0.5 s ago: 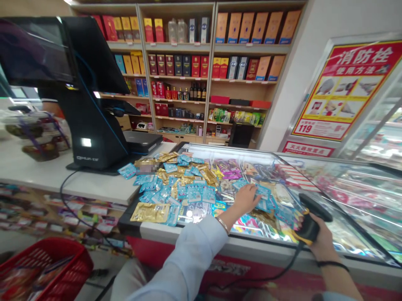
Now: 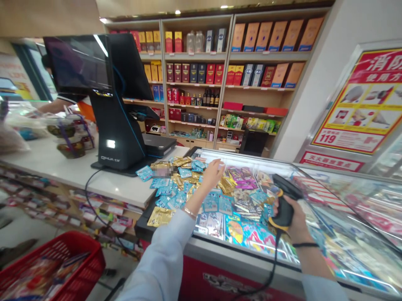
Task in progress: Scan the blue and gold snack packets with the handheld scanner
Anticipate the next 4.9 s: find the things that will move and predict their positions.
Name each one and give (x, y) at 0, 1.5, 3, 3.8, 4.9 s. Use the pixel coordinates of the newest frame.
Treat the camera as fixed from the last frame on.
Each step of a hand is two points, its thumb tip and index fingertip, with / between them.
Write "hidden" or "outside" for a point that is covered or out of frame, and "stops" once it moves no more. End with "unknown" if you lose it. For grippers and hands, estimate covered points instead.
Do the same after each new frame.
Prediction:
black and yellow barcode scanner: (286, 202) (218, 192) (283, 214) (335, 242) (346, 248)
blue snack packet: (199, 166) (194, 162) (231, 165) (272, 204) (274, 203)
left hand: (224, 166)/(225, 165) (190, 164)/(186, 164) (225, 166)/(224, 163) (274, 211)/(270, 200) (256, 189)/(254, 184)
right hand: (282, 196)/(280, 199) (214, 187)/(214, 192) (281, 207)/(276, 212) (336, 233)/(331, 235) (344, 237)/(337, 240)

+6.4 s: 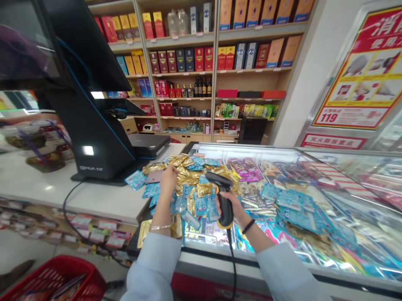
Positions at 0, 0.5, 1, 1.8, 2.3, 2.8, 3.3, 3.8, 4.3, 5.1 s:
black and yellow barcode scanner: (224, 198) (224, 196) (222, 201) (220, 202) (220, 201) (221, 201) (242, 203) (361, 229) (372, 236) (380, 241)
gold snack packet: hidden hidden (181, 169) (188, 170) (186, 168) (188, 168) (190, 174) (255, 174) (292, 188) (294, 190)
left hand: (174, 174)/(176, 172) (176, 182)/(172, 181) (176, 165)/(176, 165) (177, 164)/(176, 166) (174, 164)/(174, 166) (175, 164)/(172, 163) (179, 172)/(182, 170) (241, 173)/(245, 169) (292, 198)/(283, 190) (294, 197)/(286, 189)
right hand: (220, 192)/(218, 196) (220, 192)/(218, 196) (217, 196)/(217, 199) (214, 196)/(215, 198) (215, 197)/(217, 200) (216, 196)/(217, 198) (238, 196)/(236, 198) (359, 219)/(348, 222) (372, 226)/(363, 230) (378, 231)/(368, 233)

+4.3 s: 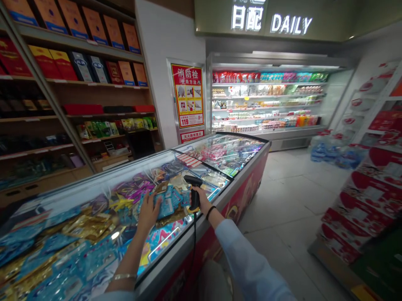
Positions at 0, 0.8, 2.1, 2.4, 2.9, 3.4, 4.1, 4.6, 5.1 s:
black and yellow barcode scanner: (194, 191) (195, 192) (67, 260) (57, 274) (57, 272) (58, 268) (67, 255) (115, 222) (191, 189)
gold snack packet: hidden hidden hidden outside outside outside outside outside (126, 193)
left hand: (159, 198)/(156, 194) (158, 197)/(156, 193) outside outside outside outside outside outside (134, 200)/(131, 188)
right hand: (192, 186)/(192, 190) (192, 188)/(192, 191) (53, 261)/(66, 258) (40, 278)/(55, 272) (38, 276)/(52, 272) (38, 276)/(55, 269) (52, 260)/(66, 259) (106, 220)/(110, 226) (188, 184)/(187, 189)

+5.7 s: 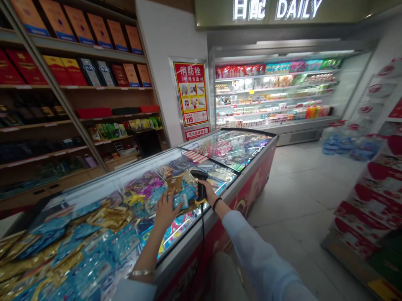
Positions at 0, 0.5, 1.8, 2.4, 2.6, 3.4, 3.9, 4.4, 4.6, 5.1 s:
black and yellow barcode scanner: (200, 185) (201, 184) (101, 230) (101, 232) (100, 230) (105, 222) (165, 190) (202, 181) stops
blue snack packet: hidden hidden (66, 239) (48, 245) (27, 236) (41, 231) (99, 193) (163, 194) stops
left hand: (181, 201)/(173, 189) (177, 198)/(169, 189) (51, 244)/(46, 254) (64, 248)/(49, 258) (39, 244)/(25, 258) (45, 239)/(34, 243) (96, 210)/(99, 199) (175, 201)/(165, 192) unknown
right hand: (198, 180)/(198, 183) (199, 179)/(199, 183) (90, 229)/(97, 230) (89, 230)/(94, 232) (89, 229)/(95, 231) (96, 223)/(101, 225) (161, 188)/(163, 192) (200, 177)/(200, 181) stops

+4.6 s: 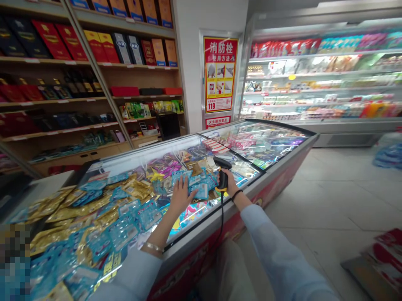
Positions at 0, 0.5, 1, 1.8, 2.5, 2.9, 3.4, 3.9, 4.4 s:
black and yellow barcode scanner: (223, 173) (223, 173) (225, 172) (147, 183) (137, 201) (138, 202) (137, 202) stops
gold snack packet: hidden hidden hidden hidden (57, 231) (56, 226) (53, 212) (56, 211) (49, 209)
right hand: (222, 168)/(220, 171) (220, 169)/(219, 172) (224, 170)/(222, 170) (141, 181)/(143, 183) (127, 199)/(131, 201) (129, 200)/(132, 202) (128, 202)/(134, 203) (126, 203)/(131, 205) (125, 202)/(132, 204)

